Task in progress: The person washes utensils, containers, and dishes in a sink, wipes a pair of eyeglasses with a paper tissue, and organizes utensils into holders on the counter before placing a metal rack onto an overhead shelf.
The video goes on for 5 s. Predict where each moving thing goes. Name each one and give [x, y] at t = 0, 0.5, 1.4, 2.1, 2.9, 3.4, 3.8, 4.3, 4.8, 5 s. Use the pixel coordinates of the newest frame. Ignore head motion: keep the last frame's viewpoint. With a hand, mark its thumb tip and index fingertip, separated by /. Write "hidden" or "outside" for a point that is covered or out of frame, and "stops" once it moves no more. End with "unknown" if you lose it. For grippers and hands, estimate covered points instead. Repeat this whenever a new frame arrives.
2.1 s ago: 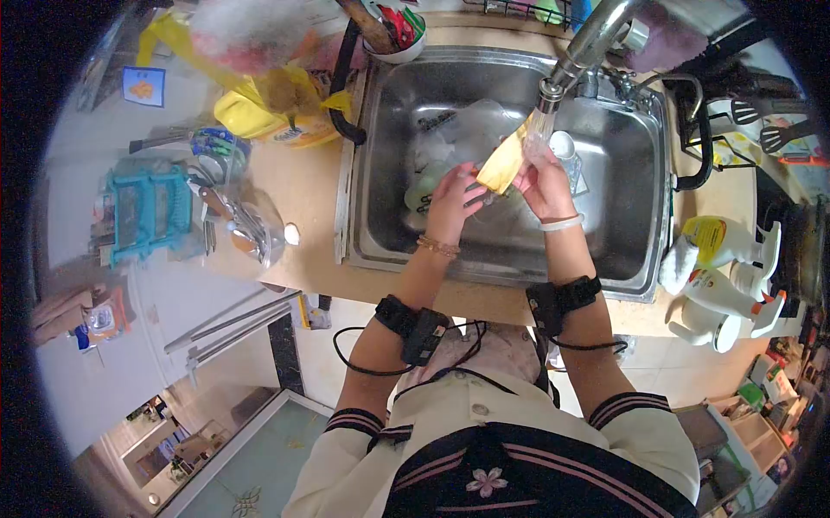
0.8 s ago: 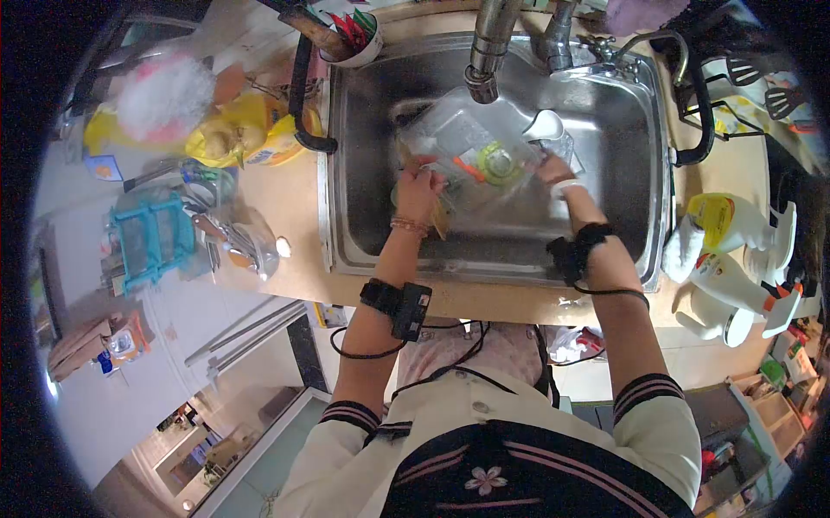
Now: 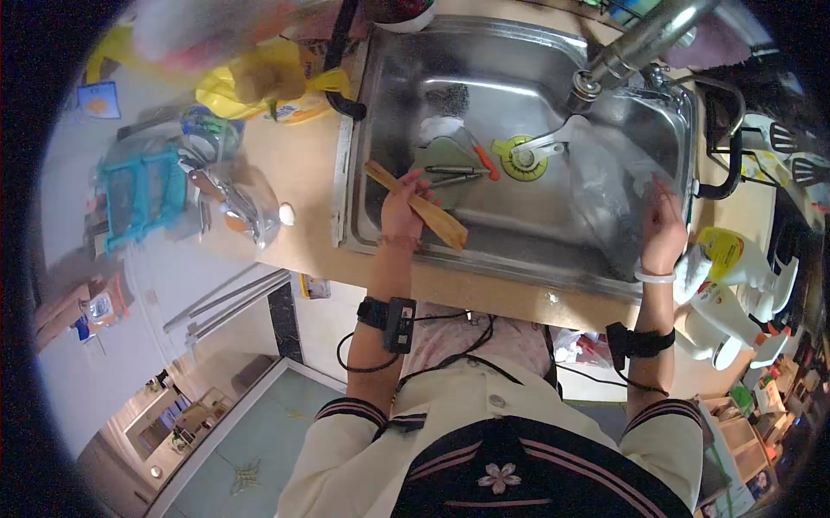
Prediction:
wooden spatula: [419, 205] [366, 249] [230, 385] [130, 433] [117, 302] [101, 225] [79, 226] [127, 236] [164, 244] [180, 238]
clear plastic container: [615, 192] [606, 183] [579, 193] stops
clear utensil holder with black-tipped muddler: hidden hidden [127, 184] [127, 184] [127, 184] [144, 131] [92, 170] [112, 243] [157, 247] [171, 240]
left hand: [414, 183]/[417, 171] [412, 208]/[423, 197] outside outside [164, 177]/[156, 175] [177, 113]/[171, 107] [121, 151]/[118, 138] [146, 235]/[140, 207] [193, 245]/[185, 223] [207, 238]/[198, 215]
right hand: [661, 203]/[659, 185] [670, 202]/[685, 188] [274, 385]/[262, 380] [129, 474]/[111, 466] [153, 301]/[141, 308] [123, 239]/[110, 236] [81, 254]/[78, 245] [106, 257]/[95, 244] [196, 216]/[202, 198] [217, 227]/[226, 214]

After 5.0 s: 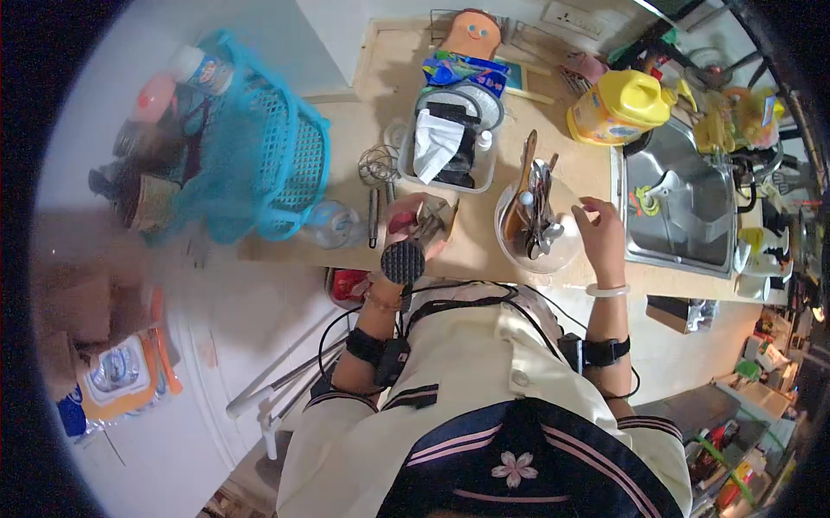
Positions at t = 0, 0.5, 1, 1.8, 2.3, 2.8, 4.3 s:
left hand: [444, 241]/[421, 205] [444, 240]/[431, 221] [435, 302]/[430, 297] [533, 271]/[539, 249] [527, 199]/[543, 213] [527, 224]/[550, 244] [537, 252]/[545, 243]
right hand: [572, 213]/[584, 202] [534, 229]/[545, 216] [539, 231]/[541, 224] [559, 226]/[564, 215] [584, 221]/[577, 214] [555, 226]/[557, 218] [586, 218]/[587, 214]

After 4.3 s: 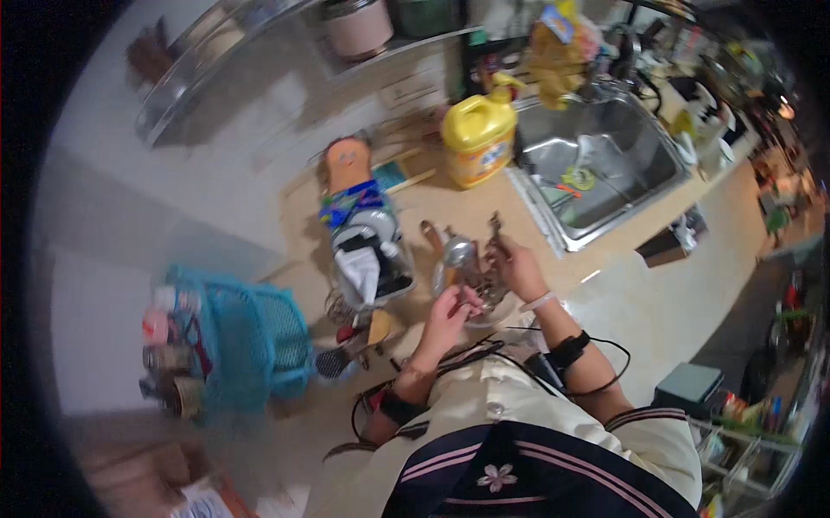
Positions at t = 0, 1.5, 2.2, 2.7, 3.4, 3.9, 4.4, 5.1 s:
metal spoon: [497, 246] [491, 266] [513, 261] [496, 277] [501, 265] [492, 272] [496, 285] [496, 277]
left hand: [470, 306]/[472, 295] [470, 288]/[469, 273] [469, 291]/[471, 277] [471, 287]/[469, 284] [462, 271]/[480, 273] [451, 270]/[473, 273] [451, 265]/[474, 268] [458, 268]/[467, 268]
right hand: [492, 253]/[492, 249] [485, 254]/[475, 254] [509, 247]/[504, 243] [496, 257]/[495, 252] [514, 251]/[523, 249] [509, 264]/[514, 258] [495, 288]/[492, 279] [505, 278]/[496, 265]

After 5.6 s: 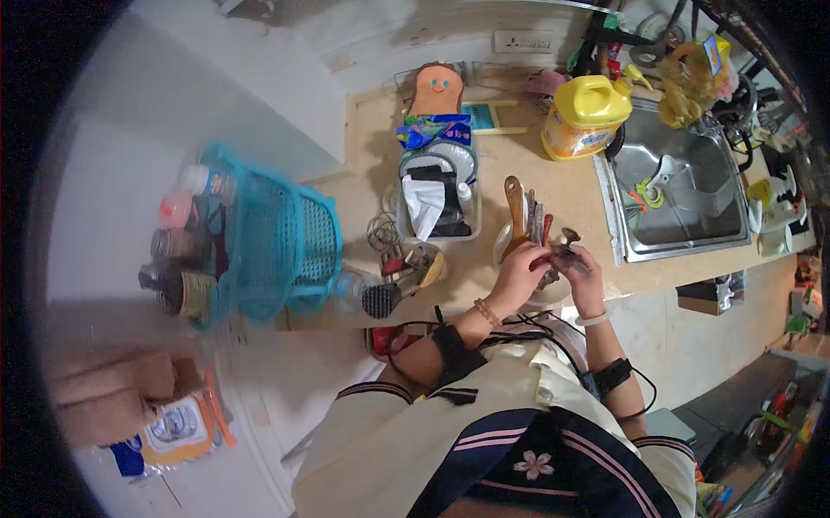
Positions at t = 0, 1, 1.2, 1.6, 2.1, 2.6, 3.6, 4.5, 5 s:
metal spoon: [560, 255] [562, 254] [557, 239] stops
black-rimmed eyeglasses: hidden hidden hidden hidden hidden [604, 416] [345, 442] [317, 406] [319, 389]
left hand: [548, 263]/[547, 252] [538, 269]/[506, 242] [546, 276]/[525, 251] unknown
right hand: [561, 265]/[563, 249] [574, 264]/[576, 235] [607, 248]/[608, 224] unknown

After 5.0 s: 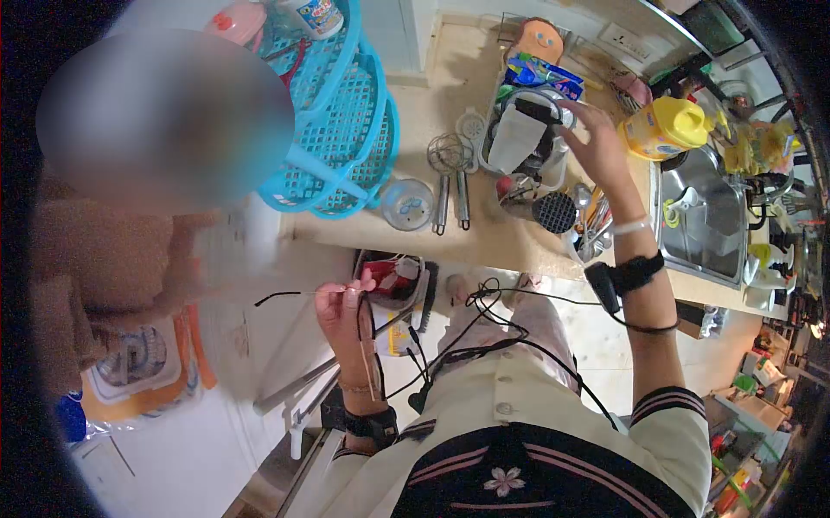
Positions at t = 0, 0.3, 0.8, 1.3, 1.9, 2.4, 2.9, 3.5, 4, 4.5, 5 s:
black-rimmed eyeglasses: [357, 317] [388, 324] [414, 315] [426, 305] [499, 328] [418, 281] [467, 133] [699, 340] [715, 370] [720, 379] [738, 397]
white paper tissue: [515, 139] [515, 139] [503, 131] [523, 94] [667, 210] [712, 245] [713, 249] [735, 272] [722, 304] [754, 347] [761, 366]
left hand: [353, 288]/[345, 290] [380, 290]/[368, 291] [406, 283]/[407, 284] [415, 269]/[429, 263] [631, 196]/[601, 109] [487, 159]/[492, 162] [526, 88]/[505, 67] [752, 294]/[734, 173] [759, 401]/[768, 372] [710, 395]/[706, 375] [726, 407]/[715, 411]
right hand: [564, 127]/[564, 105] [537, 170]/[522, 148] [512, 143]/[511, 107] [550, 93]/[550, 80] [738, 207]/[719, 141] [810, 260]/[802, 266] [756, 239]/[752, 229] [716, 350]/[730, 321] [682, 357]/[702, 325] [743, 374]/[759, 346] [759, 381]/[765, 366]

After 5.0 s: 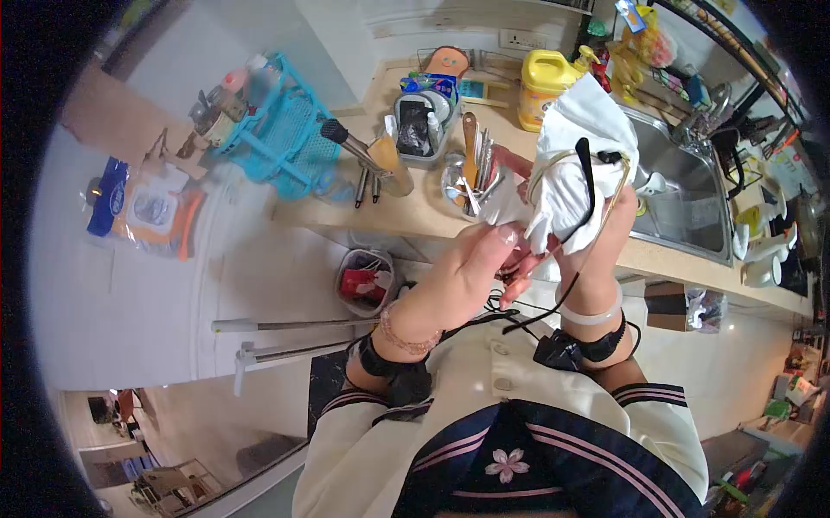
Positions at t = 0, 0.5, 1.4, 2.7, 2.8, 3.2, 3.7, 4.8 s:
black-rimmed eyeglasses: [545, 214] [553, 229] [506, 231] [491, 174] [508, 200] [601, 248] [610, 265] [581, 248]
white paper tissue: [577, 162] [583, 192] [697, 175] [644, 276] [642, 291] [562, 254] [586, 302] [542, 289]
left hand: [508, 222]/[532, 261] [508, 225]/[532, 252] [485, 291]/[456, 181] [503, 253]/[459, 170] [503, 265]/[459, 187] [556, 299]/[572, 230] [569, 311]/[572, 273] [543, 301]/[545, 219]
right hand: [574, 175]/[564, 148] [583, 201]/[581, 156] [698, 181]/[705, 169] [572, 285]/[575, 229] [570, 295]/[573, 258] [578, 295]/[562, 237] [601, 290]/[584, 255] [546, 317]/[549, 304]

